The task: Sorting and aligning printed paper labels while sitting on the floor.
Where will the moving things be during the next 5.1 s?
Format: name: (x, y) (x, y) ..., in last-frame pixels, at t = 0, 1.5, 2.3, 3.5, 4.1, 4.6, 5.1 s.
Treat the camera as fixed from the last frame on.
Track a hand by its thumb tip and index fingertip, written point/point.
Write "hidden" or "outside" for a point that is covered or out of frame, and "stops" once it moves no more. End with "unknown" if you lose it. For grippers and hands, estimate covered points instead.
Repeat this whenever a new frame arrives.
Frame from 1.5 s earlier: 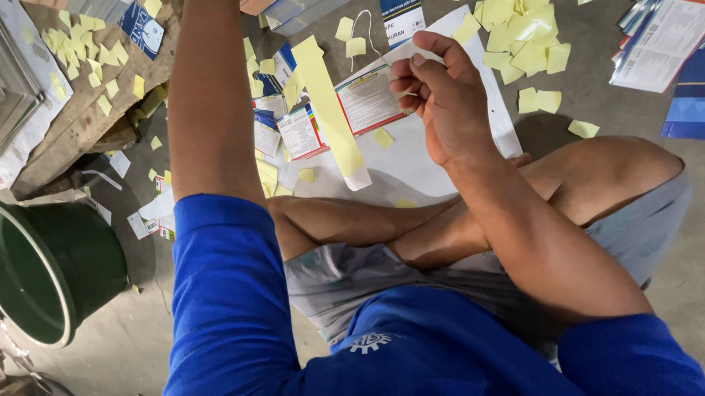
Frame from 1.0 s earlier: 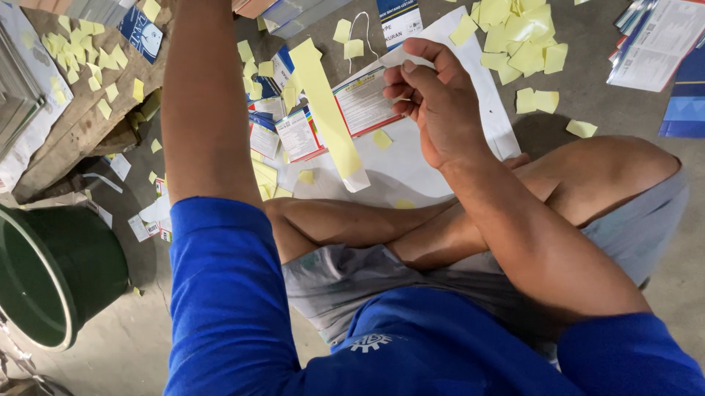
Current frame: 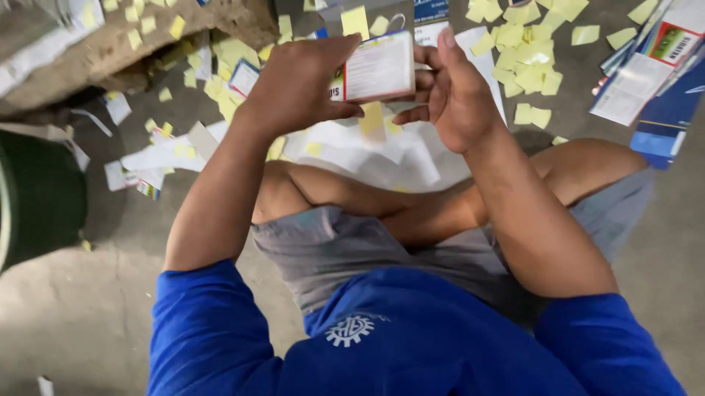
stack of printed labels: (358, 68) (359, 45) (366, 41) (357, 40) (358, 42) (361, 41) (344, 52)
yellow paper band strip: (368, 110) (368, 110) (368, 110) (368, 110) (368, 110) (368, 110) (403, 81)
left hand: (360, 116)/(364, 44) (324, 74)/(302, 42) (319, 72)/(306, 51) (307, 59)/(310, 63) (316, 67)/(301, 59) (354, 75)/(347, 49) (352, 78)/(345, 53)
right hand: (440, 49)/(403, 58) (429, 37)/outside (443, 30)/(440, 29) (437, 12)/(434, 18) (434, 25)/(437, 23) (435, 23)/(449, 21) outside/(394, 1)

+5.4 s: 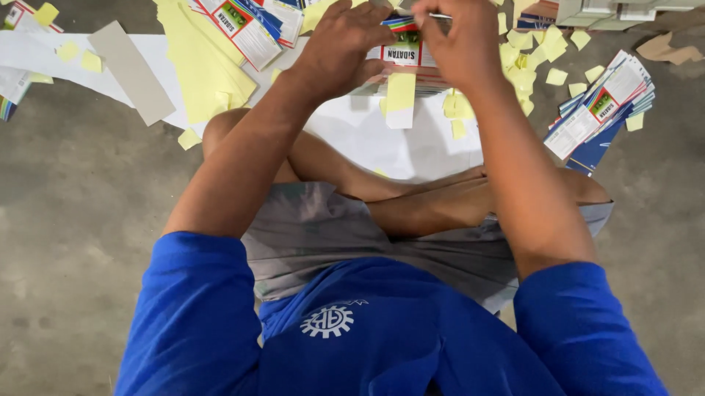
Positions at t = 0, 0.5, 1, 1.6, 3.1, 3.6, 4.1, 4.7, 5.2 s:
stack of printed labels: (402, 46) (401, 45) (401, 42) (395, 39) (398, 61) stops
yellow paper band strip: (401, 88) (406, 75) (401, 75) (398, 55) (401, 63) stops
yellow paper band strip: hidden hidden hidden hidden hidden (195, 75) (182, 75) outside (424, 52)
left hand: (386, 72)/(393, 42) (384, 68)/(383, 47) (384, 67)/(386, 45) (382, 75)/(384, 54) (291, 15)/(271, 3) (210, 113)/(183, 113) (204, 121)/(180, 121) (210, 81)/(210, 78) (388, 124)/(389, 124)
right hand: (420, 21)/(421, 15) (423, 53)/(411, 47) (429, 72)/(411, 48) (408, 38)/(425, 31) (467, 7)/outside (503, 76)/(515, 61) (480, 83)/(487, 72) (453, 106)/(461, 93) (408, 120)/(404, 125)

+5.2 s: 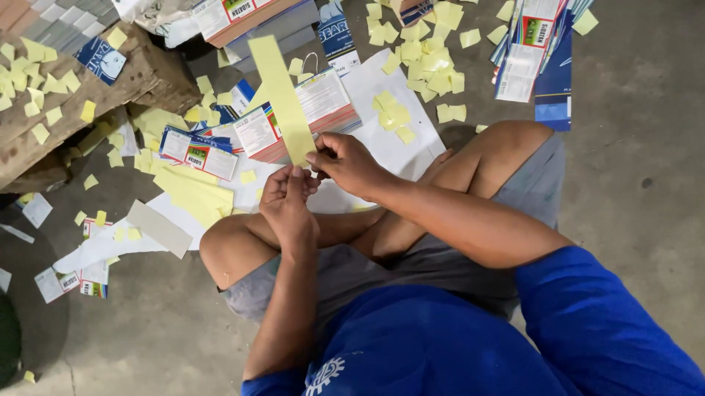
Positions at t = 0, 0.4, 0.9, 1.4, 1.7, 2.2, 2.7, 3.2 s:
yellow paper band strip: (283, 101) (273, 98) (284, 79) (255, 110) (263, 105) (284, 121) (284, 126) (290, 129)
right hand: (309, 156)/(312, 161) (296, 171)/(288, 143) (296, 167)/(290, 143) (299, 163)/(298, 139) (302, 160)/(303, 137) (299, 161)/(296, 129) (297, 161)/(289, 135) (295, 158)/(294, 155)

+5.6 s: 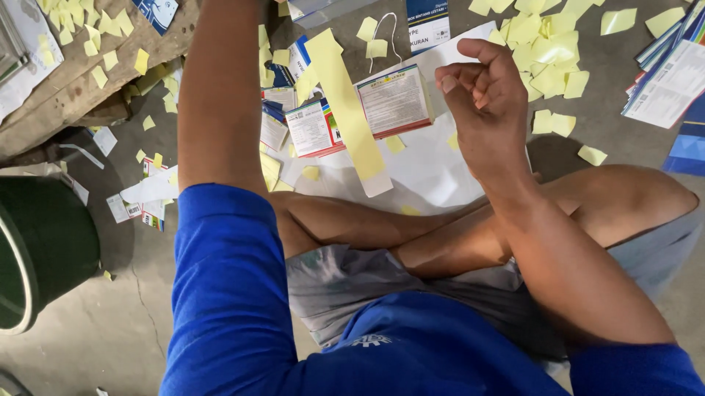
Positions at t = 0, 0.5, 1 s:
right hand: (445, 82)/(462, 50) (437, 91)/(450, 59) (432, 99)/(439, 74)

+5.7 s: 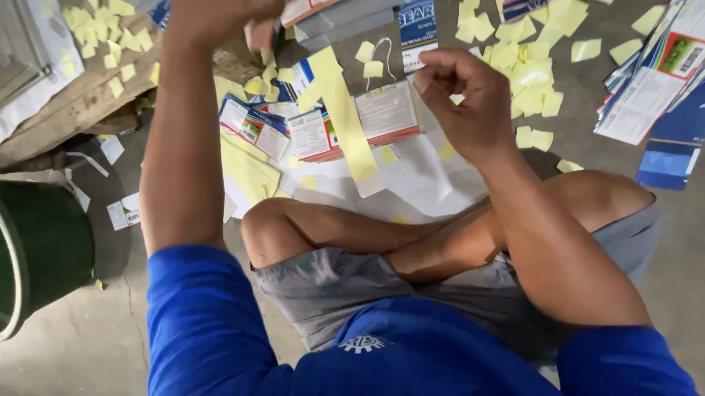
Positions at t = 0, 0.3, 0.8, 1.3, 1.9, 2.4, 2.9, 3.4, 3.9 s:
stack of printed labels: (262, 33) (308, 83) (300, 115) (194, 142) (224, 179) (260, 128) (281, 108) (309, 97) (320, 88)
thin bunch of printed labels: hidden hidden (306, 66) outside outside outside hidden hidden hidden
left hand: (273, 12)/(256, 1) (313, 127)/(301, 90) (311, 159)/(305, 118) (227, 184)/(215, 145) (233, 206)/(227, 176) (263, 169)/(215, 114) (245, 132)/(220, 104) (289, 126)/(242, 103) (286, 124)/(252, 104)
right hand: (419, 83)/(422, 61) (342, 105)/(341, 62) (303, 121)/(304, 80) outside outside (299, 53)/(294, 66) (339, 82)/(334, 48) (364, 83)/(359, 38) (378, 74)/(374, 38)

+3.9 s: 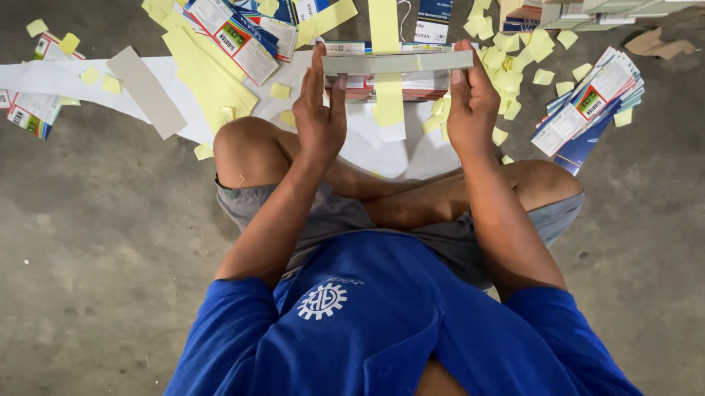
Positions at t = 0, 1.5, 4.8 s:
yellow paper band strip: (388, 77) (388, 77) (374, 101)
stack of printed labels: (397, 63) (394, 58) (384, 54)
left hand: (340, 82)/(315, 45) (321, 64)/(316, 50) (354, 83)/(364, 51)
right hand: (455, 75)/(465, 43) (460, 68)/(458, 58) (398, 5)/(416, 3)

